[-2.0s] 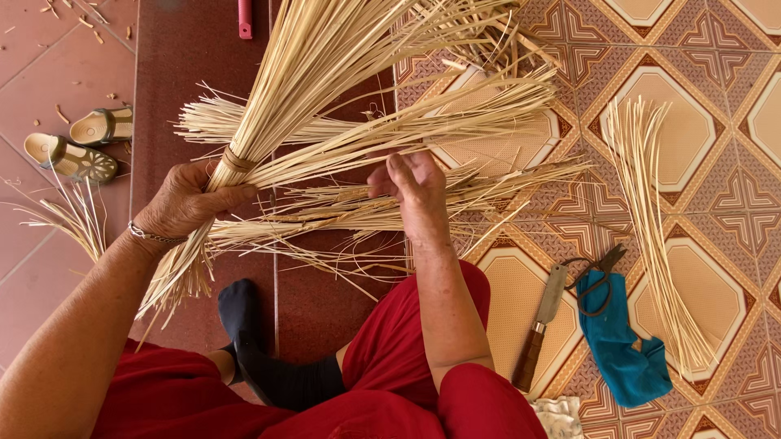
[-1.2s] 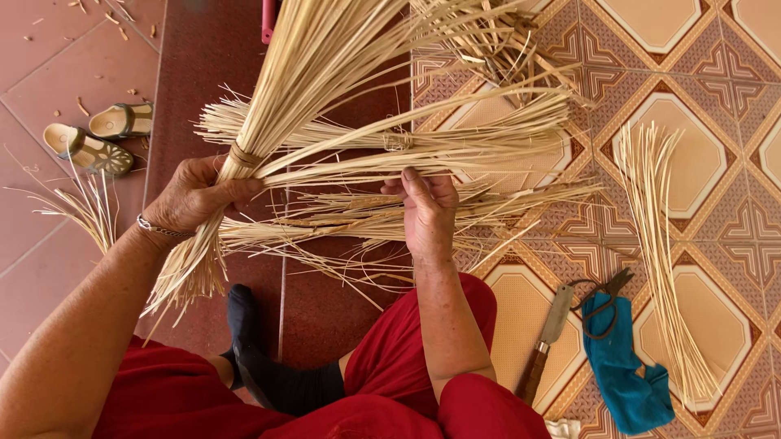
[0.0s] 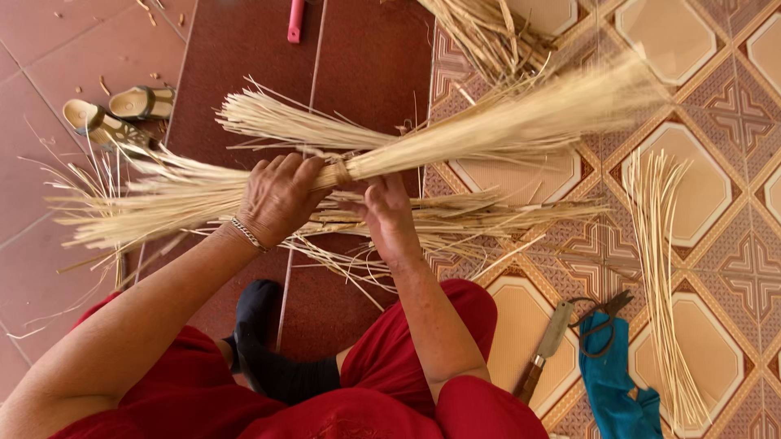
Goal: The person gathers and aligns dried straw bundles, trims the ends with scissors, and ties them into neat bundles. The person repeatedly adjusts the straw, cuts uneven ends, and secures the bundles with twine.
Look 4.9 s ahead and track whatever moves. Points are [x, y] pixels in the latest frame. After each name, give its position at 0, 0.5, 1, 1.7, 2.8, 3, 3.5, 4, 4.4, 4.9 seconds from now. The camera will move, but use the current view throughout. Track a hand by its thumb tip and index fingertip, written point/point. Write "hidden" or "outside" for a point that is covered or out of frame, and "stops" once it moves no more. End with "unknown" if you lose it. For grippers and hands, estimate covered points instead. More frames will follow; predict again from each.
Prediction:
large straw bundle: [348, 169] [368, 181] [399, 173] [402, 169] [437, 177] [449, 176] [462, 175] [464, 179] [453, 183] [453, 181]
brown straw binding strip: [342, 171] [359, 185] [415, 163] [432, 161] [469, 175] [486, 173] [499, 176] [495, 179] [481, 184] [483, 180]
left hand: [325, 182]/[319, 163] [310, 182]/[329, 148] [314, 184]/[335, 143] [337, 175]/[345, 135] [351, 230]/[378, 226] [319, 201]/[325, 209] [307, 186]/[294, 170] [315, 171]/[304, 174] [286, 185]/[291, 183] [317, 192]/[296, 201]
right hand: [369, 191]/[364, 156] [391, 172]/[382, 148] [443, 163]/[440, 156] [461, 155]/[460, 156] [461, 156]/[454, 158] [482, 156]/[476, 157] [499, 164]/[491, 165] [489, 163]/[483, 163] [475, 164]/[467, 165] [472, 163]/[463, 165]

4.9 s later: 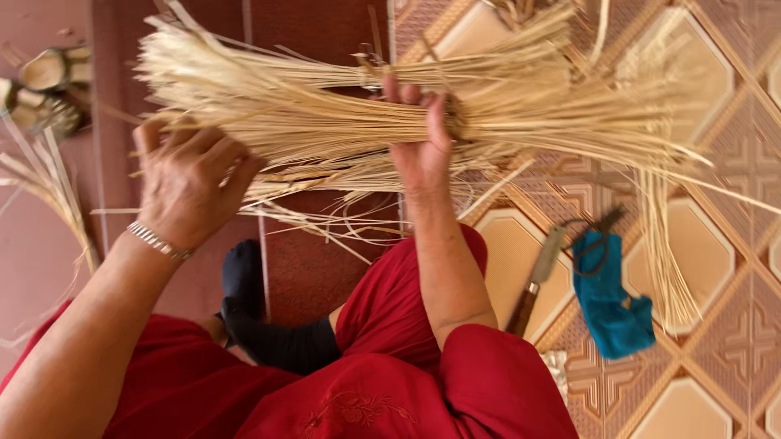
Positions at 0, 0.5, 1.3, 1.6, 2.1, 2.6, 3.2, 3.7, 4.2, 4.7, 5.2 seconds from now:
large straw bundle: [421, 122] [397, 118] [411, 117] [445, 114] [448, 117] [486, 128] [557, 161] [650, 125] [595, 112] [520, 95] [444, 115]
brown straw binding strip: [454, 117] [420, 113] [444, 107] [478, 105] [482, 107] [519, 123] [607, 167] [594, 148] [579, 125] [558, 93] [475, 104]
thin wisp of straw strands: hidden hidden hidden hidden [159, 121] outside outside [116, 18] hidden hidden hidden
left hand: [263, 153]/[241, 167] [226, 176]/[217, 173] [148, 170]/[137, 173] [193, 154]/[181, 151] [82, 123]/[78, 127] outside outside [69, 76]/[67, 92] [292, 157]/[281, 157] [172, 129]/[172, 121] [287, 111]/[282, 78]
right hand: [440, 98]/[430, 101] [400, 93]/[380, 100] [438, 83]/[408, 90] [483, 91]/[452, 102] [481, 85]/[452, 98] [523, 100]/[501, 115] [618, 148]/[599, 153] [754, 170]/[724, 168] unknown

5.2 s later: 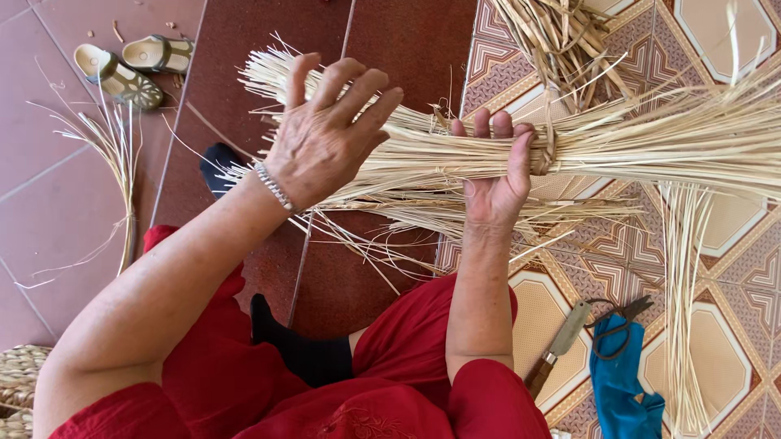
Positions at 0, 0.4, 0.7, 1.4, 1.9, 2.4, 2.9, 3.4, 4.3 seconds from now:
large straw bundle: [512, 156] [488, 147] [506, 148] [541, 156] [543, 154] [517, 142] [515, 147] [519, 146] [491, 143]
brown straw binding strip: [543, 151] [517, 139] [538, 139] [576, 156] [575, 150] [546, 134] [550, 137] [550, 134] [473, 149]
single straw strand: hidden hidden [320, 108] [175, 35] [242, 37] [343, 41] hidden hidden hidden
left hand: [382, 130]/[390, 101] [339, 115]/[339, 114] [288, 106]/[291, 100] [49, 20]/[58, 44] [80, 57]/[77, 63] [275, 132]/[275, 128] [282, 145]/[286, 132] [291, 129]/[297, 111] [416, 222]/[406, 109]
right hand: [527, 138]/[523, 129] [509, 132]/[491, 119] [531, 132]/[512, 116] [579, 148]/[559, 135] [563, 140]/[557, 131] [514, 133]/[523, 99] [520, 132]/[525, 95] [532, 125]/[528, 115] [457, 135]/[430, 143]

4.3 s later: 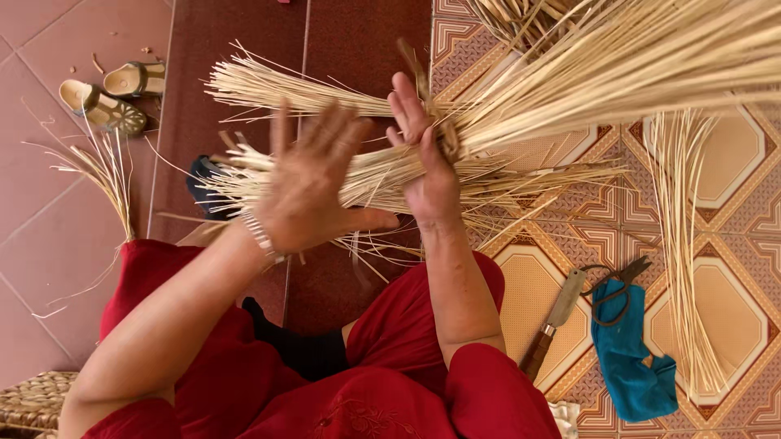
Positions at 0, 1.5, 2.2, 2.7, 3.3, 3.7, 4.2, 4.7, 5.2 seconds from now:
large straw bundle: [464, 132] [398, 74] [390, 89] [371, 87] [368, 99] [398, 130] [389, 110] [364, 109] [289, 103]
brown straw binding strip: [447, 139] [400, 86] [396, 94] [389, 98] [400, 95] [417, 133] [392, 114] [385, 139] [530, 163]
left hand: [397, 218]/[373, 106] [368, 123]/[366, 143] [373, 128]/[374, 136] [367, 126]/[356, 137] [353, 112]/[371, 147] [390, 169]/[392, 147] [392, 166]/[373, 130] [382, 146]/[362, 125] [296, 51]/[305, 67]
right hand: [428, 127]/[403, 138] [421, 101]/[433, 86] [394, 116]/[434, 83] [403, 134]/[400, 148] [425, 127]/[425, 134] [447, 114]/[451, 124] [402, 125]/[411, 118] [423, 176]/[431, 185] [538, 172]/[572, 157]

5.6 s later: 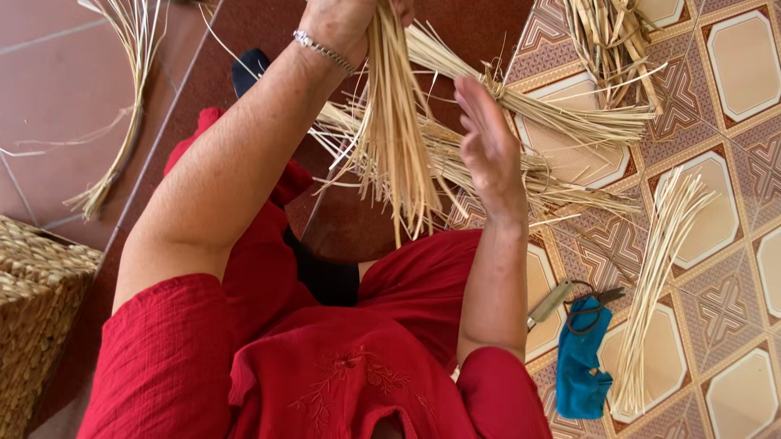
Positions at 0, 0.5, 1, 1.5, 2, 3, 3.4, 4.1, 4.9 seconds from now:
large straw bundle: [390, 26] [400, 25] [315, 42] [339, 166] [367, 189] [336, 159] [332, 153] [327, 147] [338, 134]
right hand: [471, 142]/[478, 81] [383, 87]/[389, 79] [437, 122]/[451, 105] [457, 125]/[449, 133] [434, 145]/[440, 144] [348, 172]/[360, 165] [377, 165]/[373, 175] [379, 189]/[386, 211] [427, 126]/[435, 126]

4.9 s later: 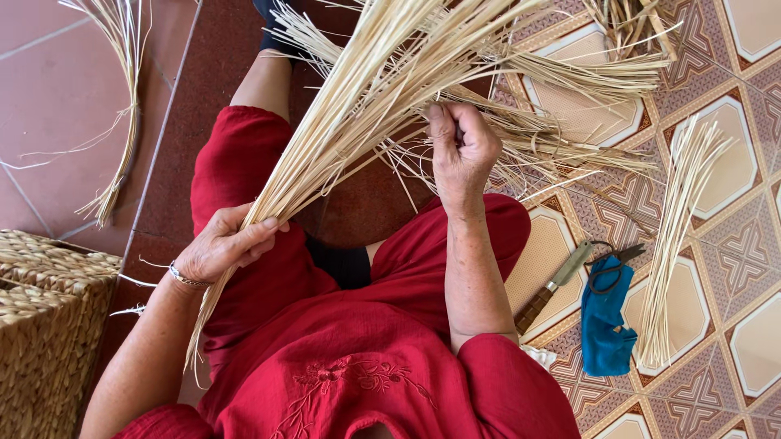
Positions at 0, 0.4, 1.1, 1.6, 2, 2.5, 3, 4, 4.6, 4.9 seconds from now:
large straw bundle: [336, 122] [329, 121] [304, 135] [293, 138] [267, 141] [297, 114] [289, 135] [313, 131] [318, 126] [316, 120]
black metal scissors: [611, 260] [611, 260] [611, 260] [611, 260] [611, 260] [634, 244] [664, 254] [314, 201] [321, 188] [320, 189]
left hand: [272, 220]/[285, 231] [263, 215]/[280, 230] [264, 206]/[285, 225] [265, 217]/[281, 223] [252, 221]/[255, 231] [262, 190]/[280, 206] [262, 198]/[272, 220] [278, 209]/[279, 212] [280, 210]/[282, 208] [274, 204]/[286, 211]
right hand: [433, 108]/[441, 107] [554, 91]/[541, 111] [493, 148]/[513, 139] [344, 162]/[353, 153] [504, 200]/[504, 195] [613, 232]/[644, 247] [667, 244]/[653, 243] [370, 192]/[303, 193] [366, 181]/[307, 177] [354, 189]/[305, 181]

